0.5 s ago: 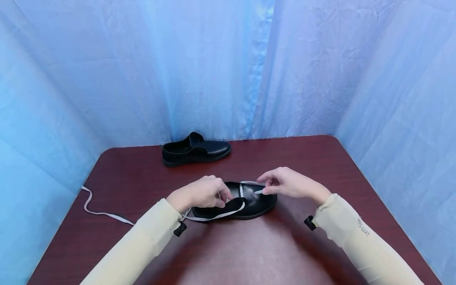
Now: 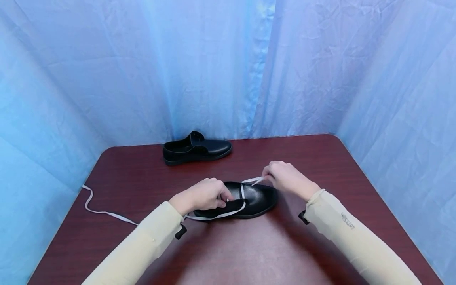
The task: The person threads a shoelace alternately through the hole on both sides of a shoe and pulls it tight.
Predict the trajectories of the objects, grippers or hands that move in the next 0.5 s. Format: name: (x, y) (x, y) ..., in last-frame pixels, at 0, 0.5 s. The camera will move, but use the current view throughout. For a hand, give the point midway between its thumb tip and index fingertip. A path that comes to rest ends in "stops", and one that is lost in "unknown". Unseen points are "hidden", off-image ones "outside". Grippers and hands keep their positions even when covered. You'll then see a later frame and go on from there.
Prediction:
right hand: (266, 178) (261, 153)

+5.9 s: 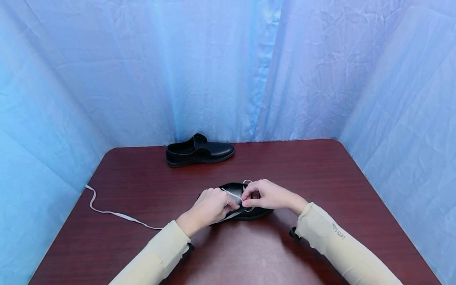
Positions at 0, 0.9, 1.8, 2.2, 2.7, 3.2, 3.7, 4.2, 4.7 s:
left hand: (238, 207) (240, 207) (240, 208) (240, 206) (237, 205) (232, 205) (215, 202) (195, 224) (196, 222)
right hand: (244, 204) (246, 199) (238, 182) (252, 201) (250, 203) (250, 205) (253, 202) (244, 215) (244, 216)

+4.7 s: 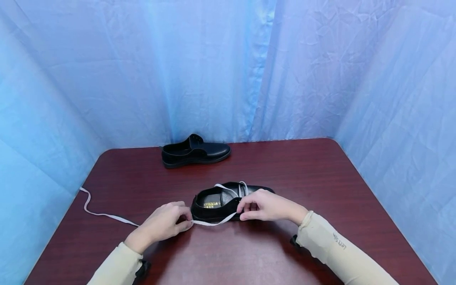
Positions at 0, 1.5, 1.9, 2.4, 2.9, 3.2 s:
white shoelace: (232, 206) (233, 216) (242, 204) (240, 204) (243, 200) (243, 198)
left hand: (192, 223) (226, 210) (222, 205) (234, 203) (234, 200) (234, 195)
right hand: (241, 216) (234, 223) (251, 211) (240, 208) (243, 203) (241, 195)

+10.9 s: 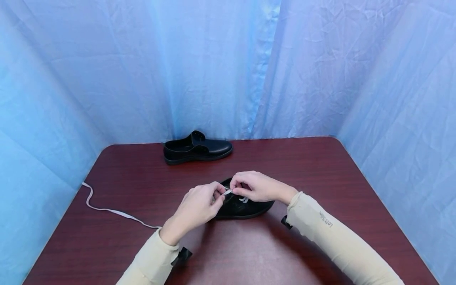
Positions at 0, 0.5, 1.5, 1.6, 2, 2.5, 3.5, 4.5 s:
left hand: (224, 195) (222, 191) (230, 190) (230, 189) (232, 189) (232, 191) (234, 207) (234, 206)
right hand: (235, 191) (245, 181) (249, 177) (246, 177) (243, 187) (241, 187) (241, 195) (242, 200)

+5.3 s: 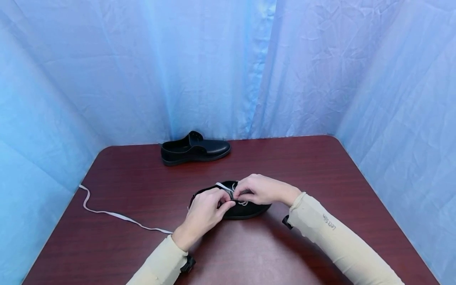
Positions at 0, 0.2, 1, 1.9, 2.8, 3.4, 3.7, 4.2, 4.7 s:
left hand: (233, 203) (233, 202) (230, 201) (234, 202) (230, 207) (223, 218) (233, 211) (223, 221) (231, 214)
right hand: (238, 200) (238, 199) (238, 195) (240, 189) (241, 204) stops

